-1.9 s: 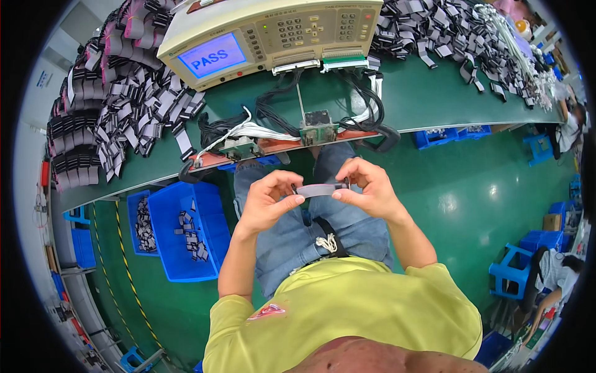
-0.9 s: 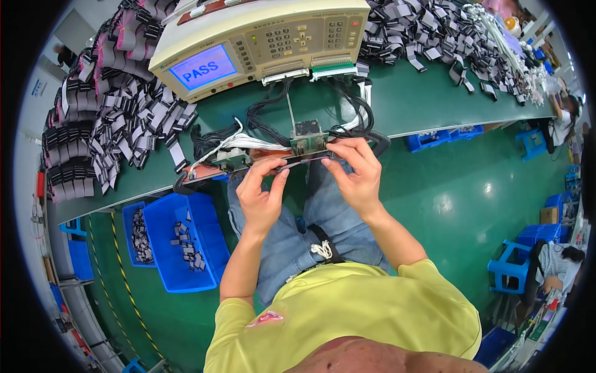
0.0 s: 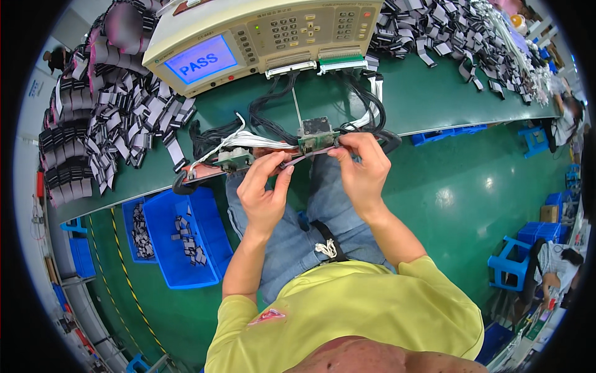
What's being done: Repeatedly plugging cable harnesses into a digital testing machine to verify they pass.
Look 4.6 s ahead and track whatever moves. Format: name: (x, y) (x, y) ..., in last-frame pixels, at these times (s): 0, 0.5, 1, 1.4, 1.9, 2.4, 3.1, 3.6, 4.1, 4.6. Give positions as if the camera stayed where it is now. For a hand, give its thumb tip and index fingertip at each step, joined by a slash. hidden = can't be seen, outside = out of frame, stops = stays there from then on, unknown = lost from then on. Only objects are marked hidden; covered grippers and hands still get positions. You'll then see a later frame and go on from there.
short grey ribbon cable with black connectors: (309, 154) (299, 167) (301, 159) (299, 157) (299, 152) (313, 157) (316, 155) (315, 155) (404, 89) (459, 50)
short grey ribbon cable with black connectors: (176, 153) (176, 153) (176, 153) (176, 153) (176, 153) (174, 152) (179, 131) (184, 128) (187, 127) (173, 137)
left hand: (289, 166)/(283, 153) (294, 176)/(286, 160) (306, 163)/(295, 148) (304, 159)/(294, 145) (300, 156)/(292, 145) (185, 160)/(174, 160) (158, 133)/(164, 127) (165, 132)/(166, 122) (170, 133)/(172, 123) (157, 144)/(155, 134)
right hand: (333, 149)/(342, 143) (303, 178)/(310, 157) (308, 160)/(316, 159) (306, 156)/(314, 155) (303, 151)/(318, 152) (318, 164)/(328, 159) (317, 168)/(324, 158) (315, 166)/(326, 161) (332, 233)/(347, 235) (449, 53)/(457, 61)

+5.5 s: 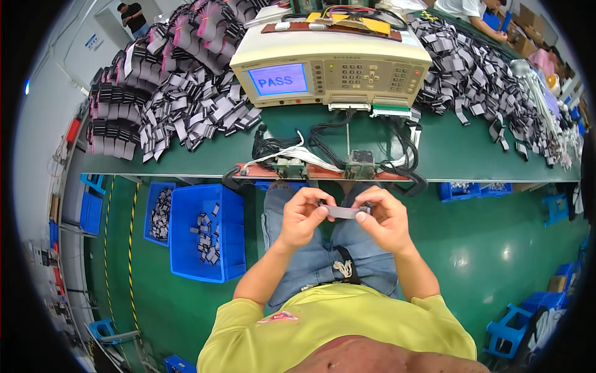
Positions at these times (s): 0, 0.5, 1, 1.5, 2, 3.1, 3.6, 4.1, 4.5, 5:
short grey ribbon cable with black connectors: (344, 212) (347, 210) (346, 194) (351, 183) (351, 177) (346, 181) (345, 175) (356, 183) stops
left hand: (325, 209)/(324, 195) (334, 212)/(333, 199) (332, 198)/(327, 185) (336, 187)/(330, 178) (335, 182)/(330, 174) (340, 187)/(339, 175) (340, 180)/(337, 172) (316, 172)/(310, 169) (263, 116)/(252, 96) (240, 147)/(241, 127)
right hand: (359, 217)/(359, 199) (351, 218)/(357, 200) (363, 198)/(366, 187) (367, 185)/(379, 178) (366, 178)/(377, 175) (345, 185)/(352, 182) (345, 178)/(353, 182) (353, 187)/(363, 180) (356, 191)/(363, 181) (360, 192)/(365, 181)

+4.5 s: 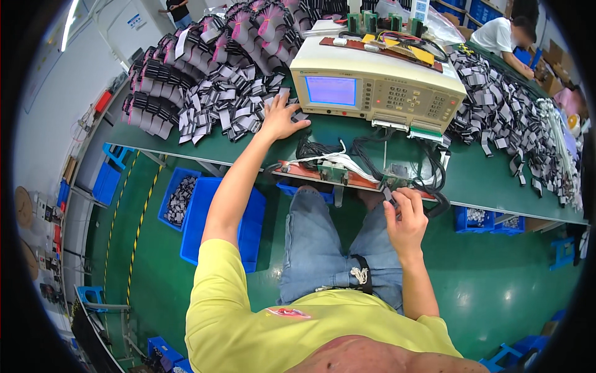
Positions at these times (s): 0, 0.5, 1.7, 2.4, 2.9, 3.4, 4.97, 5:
short grey ribbon cable with black connectors: hidden hidden (266, 121) (266, 117) (280, 125) (277, 125) (379, 193) (379, 194)
left hand: (307, 123)/(298, 103) (282, 147)/(285, 129) (254, 119)/(252, 122) (249, 122)/(251, 123) (276, 125)/(276, 121) (272, 126)/(272, 118) (365, 197)/(362, 184) (364, 197)/(362, 184)
right hand: (387, 203)/(395, 194) (390, 205)/(397, 195) (382, 201)/(390, 207) (508, 139)/(523, 130) (453, 218)/(458, 209) (446, 216)/(448, 209) (399, 197)/(408, 191) (399, 197)/(408, 191)

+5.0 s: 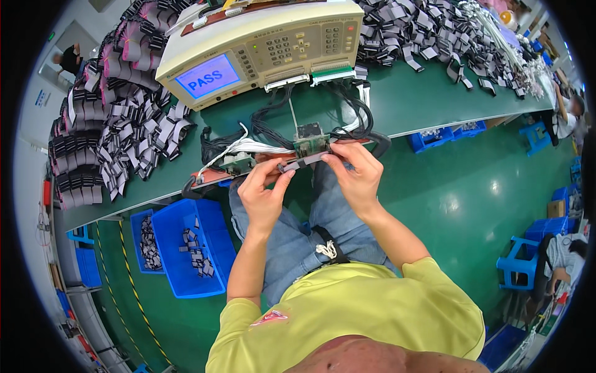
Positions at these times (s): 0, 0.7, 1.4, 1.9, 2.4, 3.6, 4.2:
short grey ribbon cable with black connectors: hidden hidden hidden hidden hidden (195, 131) (174, 135)
left hand: (290, 172)/(280, 160) (291, 171)/(280, 157) (301, 175)/(296, 164) (300, 165)/(292, 153) (297, 160)/(291, 153) (200, 140)/(188, 131) (184, 133)/(174, 133)
right hand: (327, 156)/(333, 146) (327, 152)/(335, 146) (302, 180)/(307, 169) (303, 160)/(311, 159) (300, 154)/(314, 158) (313, 167)/(320, 161) (310, 170)/(321, 166)

